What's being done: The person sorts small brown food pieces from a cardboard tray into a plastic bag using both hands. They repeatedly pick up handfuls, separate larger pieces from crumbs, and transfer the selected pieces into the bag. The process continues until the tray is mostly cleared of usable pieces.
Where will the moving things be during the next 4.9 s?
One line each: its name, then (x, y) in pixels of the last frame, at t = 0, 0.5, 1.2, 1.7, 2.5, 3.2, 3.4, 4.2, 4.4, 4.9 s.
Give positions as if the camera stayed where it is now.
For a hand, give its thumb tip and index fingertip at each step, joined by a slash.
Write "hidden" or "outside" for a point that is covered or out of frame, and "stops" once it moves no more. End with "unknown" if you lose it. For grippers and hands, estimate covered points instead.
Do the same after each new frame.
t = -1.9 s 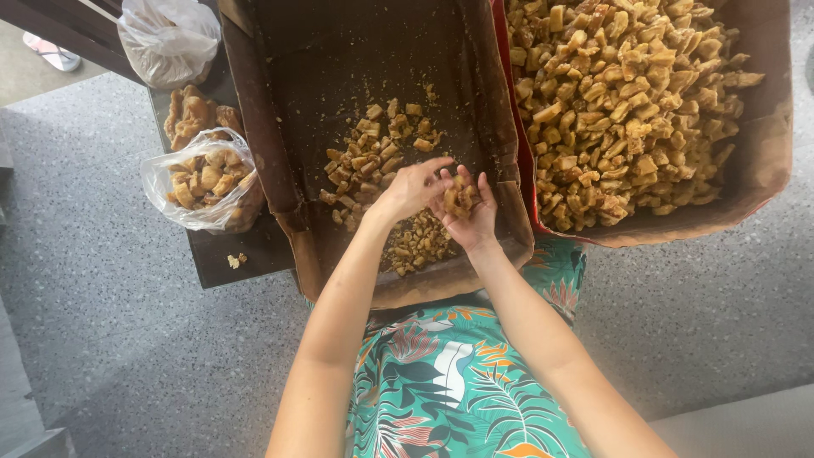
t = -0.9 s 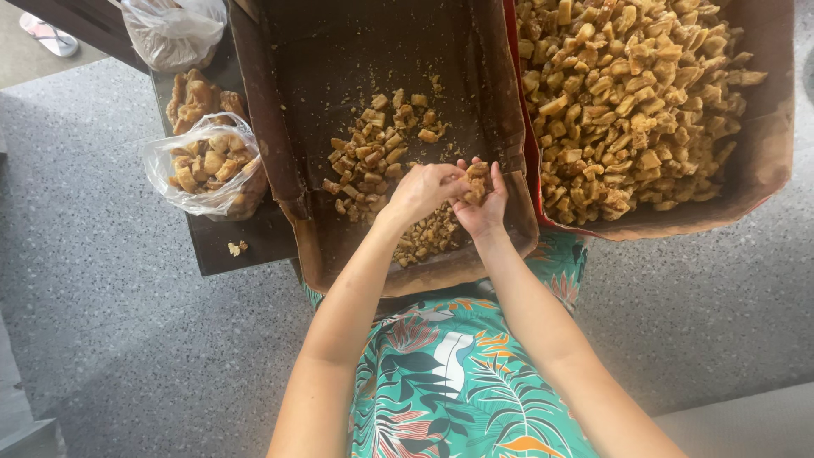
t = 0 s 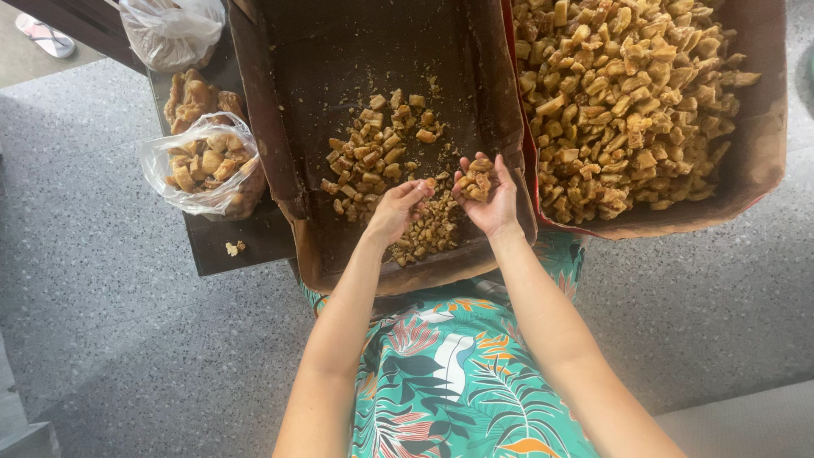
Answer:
handful of brown food pieces: (476, 181) (509, 157) hidden hidden hidden hidden hidden hidden hidden hidden
handful of brown food pieces: hidden hidden hidden hidden hidden hidden (443, 189) (465, 182) (464, 183) (464, 191)
left hand: (424, 184)/(432, 184) (381, 169)/(384, 152) (388, 186)/(393, 183) (390, 187)/(397, 182) (390, 164)/(382, 145) (396, 175)/(393, 158) (418, 176)/(413, 157) (425, 139)/(426, 131) (449, 168)/(447, 156) (409, 117)/(419, 100)
right hand: (500, 158)/(482, 158) (532, 134)/(514, 134) (452, 165)/(449, 158) (443, 177)/(435, 175) (448, 173)/(440, 170) (454, 168)/(447, 167) (460, 163)/(445, 166) (500, 161)/(458, 158) (494, 158)/(458, 160) (500, 165)/(460, 166)

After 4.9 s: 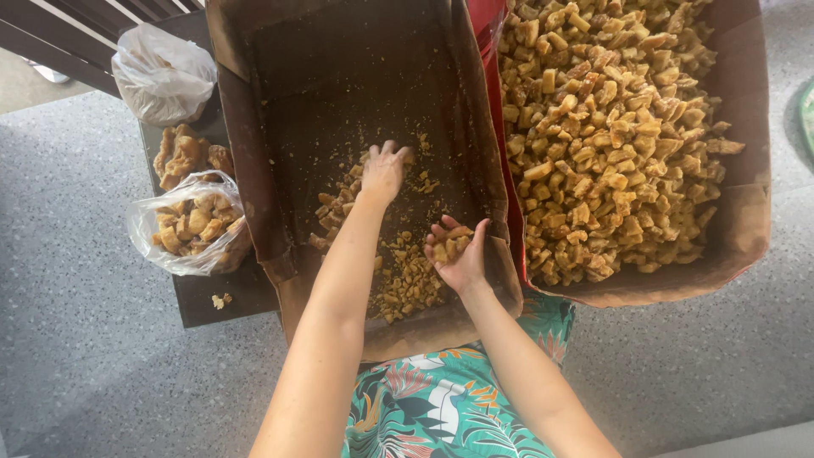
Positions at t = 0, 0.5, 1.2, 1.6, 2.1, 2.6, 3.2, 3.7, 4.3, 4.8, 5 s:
left hand: (399, 169)/(409, 152) (413, 197)/(416, 181) (372, 170)/(381, 157) (376, 192)/(382, 170) (413, 237)/(422, 213) (363, 271)/(352, 243) (363, 268)/(363, 241) (331, 242)/(335, 229) (374, 256)/(374, 245) (365, 228)/(370, 218) (370, 236)/(373, 230)
right hand: (487, 221)/(447, 220) (483, 215)/(445, 212) (474, 213)/(446, 215) (479, 212)/(446, 209) (474, 214)/(436, 213) (458, 224)/(449, 229) (662, 84)/(705, 70) (432, 220)/(439, 208) (436, 222)/(429, 223) (438, 217)/(433, 230) (446, 218)/(438, 228)

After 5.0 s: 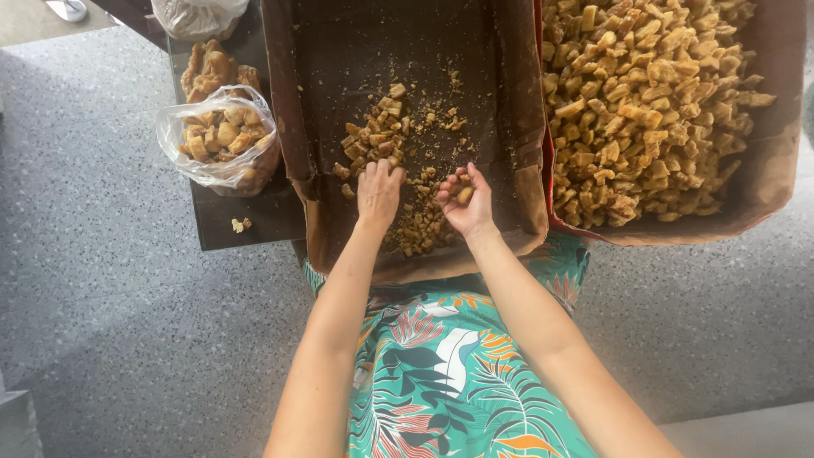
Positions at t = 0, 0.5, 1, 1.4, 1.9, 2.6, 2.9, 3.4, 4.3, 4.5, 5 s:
handful of brown food pieces: (460, 191) (464, 189) (464, 189) (458, 191) (459, 190) (459, 191) (449, 190) (440, 191) hidden hidden hidden
left hand: (395, 179)/(399, 173) (401, 182)/(399, 176) (396, 175)/(398, 161) (399, 163)/(393, 146) (388, 172)/(398, 157) (386, 185)/(384, 173) (377, 209)/(386, 196) (425, 191)/(425, 162) (354, 199)/(360, 173) (367, 204)/(365, 178) (359, 204)/(369, 188)
right hand: (472, 165)/(464, 174) (476, 165)/(468, 172) (479, 165)/(470, 169) (477, 164)/(463, 166) (477, 166)/(463, 168) (471, 163)/(455, 167) (470, 164)/(453, 166) (465, 165)/(438, 164) (646, 67)/(699, 28) (516, 123)/(520, 110) (444, 177)/(440, 176)

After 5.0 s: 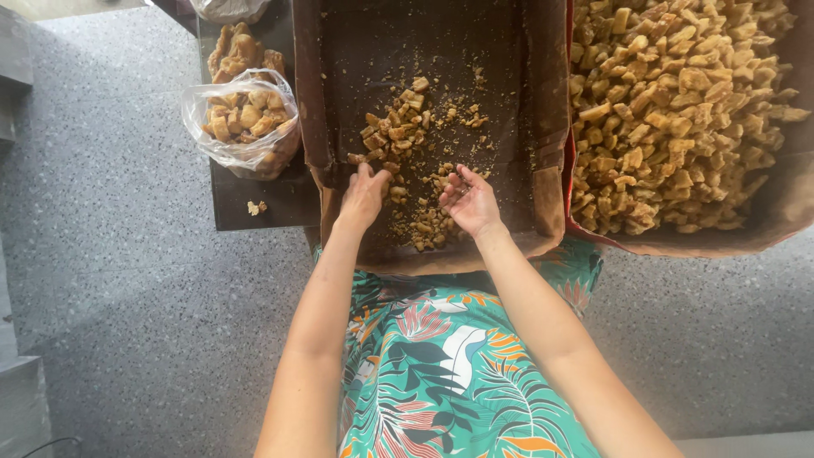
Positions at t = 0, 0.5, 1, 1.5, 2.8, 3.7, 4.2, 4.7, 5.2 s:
handful of brown food pieces: hidden (459, 188) (476, 185) (465, 183) (468, 192) stops
left hand: (377, 192)/(389, 177) (417, 177)/(417, 158) (423, 192)/(431, 188) (389, 175)/(391, 163) (377, 165)/(366, 146) (385, 146)/(381, 136) (380, 177)/(367, 160) (382, 155)/(374, 143) (393, 156)/(384, 142)
right hand: (465, 171)/(461, 170) (473, 162)/(456, 172) (508, 163)/(483, 167) (503, 165)/(471, 158) (489, 165)/(468, 168) (485, 166)/(458, 168) (482, 166)/(467, 169) (484, 168)/(469, 169) (488, 168)/(465, 161)

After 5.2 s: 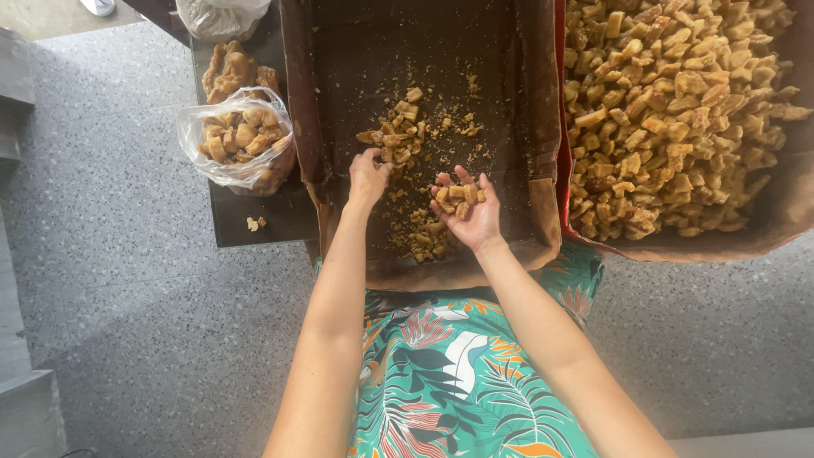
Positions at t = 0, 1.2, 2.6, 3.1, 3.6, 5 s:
handful of brown food pieces: (458, 198) (513, 165) hidden hidden hidden hidden
left hand: (388, 165)/(379, 151) (376, 203)/(369, 172) (407, 187)/(413, 176) (408, 175)/(402, 151) (401, 187)/(410, 180) (420, 150)/(422, 132)
right hand: (483, 175)/(460, 169) (531, 135)/(516, 145) (471, 182)/(459, 182) stops

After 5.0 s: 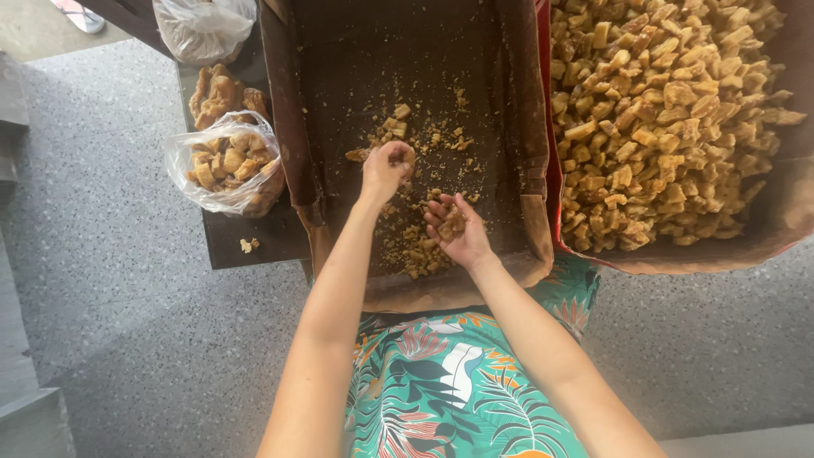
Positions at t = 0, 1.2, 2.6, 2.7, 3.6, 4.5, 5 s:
left hand: (404, 165)/(406, 147) (399, 177)/(406, 165) (412, 228)/(419, 198) (397, 219)/(404, 187) (412, 210)/(421, 191) (383, 230)/(366, 190) (386, 231)/(367, 187)
right hand: (459, 195)/(445, 199) (459, 195)/(441, 198) (459, 197)/(432, 202) (456, 197)/(434, 202) (465, 194)/(441, 198) (688, 89)/(741, 56) (644, 79)/(718, 29)

